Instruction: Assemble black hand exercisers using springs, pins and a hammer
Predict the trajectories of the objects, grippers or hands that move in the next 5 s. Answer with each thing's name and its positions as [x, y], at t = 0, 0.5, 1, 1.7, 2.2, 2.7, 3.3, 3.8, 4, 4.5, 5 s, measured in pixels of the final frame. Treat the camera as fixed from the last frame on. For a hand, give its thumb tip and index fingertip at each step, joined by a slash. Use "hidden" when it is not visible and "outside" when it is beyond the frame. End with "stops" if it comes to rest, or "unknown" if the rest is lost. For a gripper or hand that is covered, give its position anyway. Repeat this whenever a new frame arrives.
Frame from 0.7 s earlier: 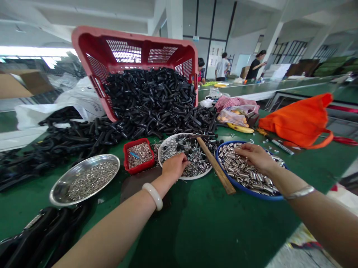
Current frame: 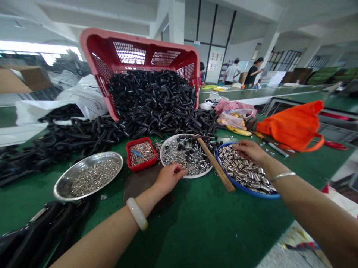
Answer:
steel coil spring: [234, 147] [233, 148] [207, 171] [201, 178] [196, 185] [194, 185] [193, 188] stops
steel coil spring: hidden [235, 150] [212, 173] [206, 179] [206, 181] [209, 170] [188, 178] [187, 168] [188, 169] [190, 169] [188, 174]
left hand: [187, 170]/[183, 173] [192, 172]/[190, 172] [205, 164]/[201, 168] [199, 179]/[196, 178] [192, 175]/[191, 181] [196, 185]/[195, 184] [183, 179]/[182, 181] [186, 177]/[182, 183] [182, 178]/[180, 181] [141, 135]/[140, 132] [140, 130]/[137, 133]
right hand: [232, 145]/[235, 149] [231, 151]/[233, 147] [215, 177]/[211, 174] [202, 181]/[205, 173] [205, 183]/[205, 174] [210, 174]/[210, 168] [191, 183]/[187, 176] [184, 171]/[185, 158] [184, 170]/[183, 163] [188, 174]/[185, 163] [185, 180]/[181, 168]

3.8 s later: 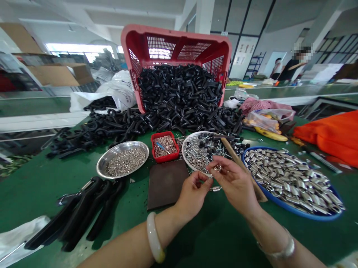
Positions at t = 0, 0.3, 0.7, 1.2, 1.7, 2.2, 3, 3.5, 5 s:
steel coil spring: [217, 168] [216, 169] [216, 170] [214, 175] [211, 167] [193, 154] [178, 162] [177, 160] [171, 156]
black plastic exerciser handle: hidden hidden hidden hidden [167, 144] [182, 171] [173, 179] [167, 179] [170, 171]
left hand: [214, 178]/[208, 183] [209, 177]/[205, 180] [165, 130]/[164, 126] [164, 124]/[161, 127] [172, 154]/[173, 143] [190, 168]/[190, 175] [184, 173]/[180, 176] [170, 159]/[178, 170] [169, 155]/[174, 160]
right hand: [214, 171]/[214, 157] [213, 170]/[211, 162] [214, 174]/[211, 162] [210, 180]/[208, 167] [210, 169]/[208, 162] [190, 156]/[187, 146] [175, 165]/[171, 160] [177, 158]/[180, 163] [191, 147]/[191, 148]

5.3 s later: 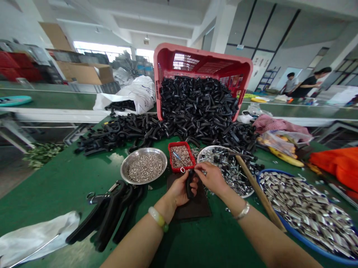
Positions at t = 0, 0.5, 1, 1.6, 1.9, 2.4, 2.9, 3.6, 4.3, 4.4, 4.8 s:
black plastic exerciser handle: [189, 185] [182, 202] [174, 204] [186, 192] [186, 191] [185, 190] [180, 191] [186, 192] [183, 188] stops
small metal pin: [194, 169] [187, 172] [180, 176] [188, 173] hidden hidden hidden hidden hidden hidden hidden
adjusting screw with black knob: hidden hidden hidden hidden hidden [206, 157] [183, 184] [193, 178] [188, 172] [187, 173] [190, 173]
left hand: [188, 170]/[195, 174] [185, 184]/[191, 190] [174, 185]/[178, 191] [187, 170]/[191, 174] [188, 171]/[190, 177] [186, 171]/[190, 176] [179, 170]/[186, 180] [190, 175]/[189, 181] [188, 173]/[187, 177] stops
right hand: [198, 168]/[195, 167] [180, 177]/[175, 175] [182, 178]/[178, 172] [189, 173]/[187, 173] [213, 151]/[212, 149] [205, 159]/[203, 154] [190, 185]/[183, 180] [195, 181]/[197, 186] [191, 166]/[194, 186] [188, 168]/[193, 179] [190, 170]/[191, 171]

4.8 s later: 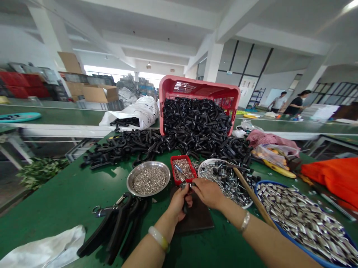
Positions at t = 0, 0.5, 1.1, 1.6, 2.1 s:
steel coil spring: [183, 183] [186, 185] [193, 192] [200, 198] [200, 198]
adjusting screw with black knob: [191, 185] [193, 187] [193, 204] stops
left hand: [189, 183]/[189, 187] [190, 184]/[191, 189] [197, 216]/[192, 202] [186, 179]/[182, 178] [181, 169]/[178, 169]
right hand: [192, 181]/[192, 183] [192, 183]/[196, 186] [198, 198]/[192, 193] [237, 189]/[240, 187] [247, 189]/[246, 186]

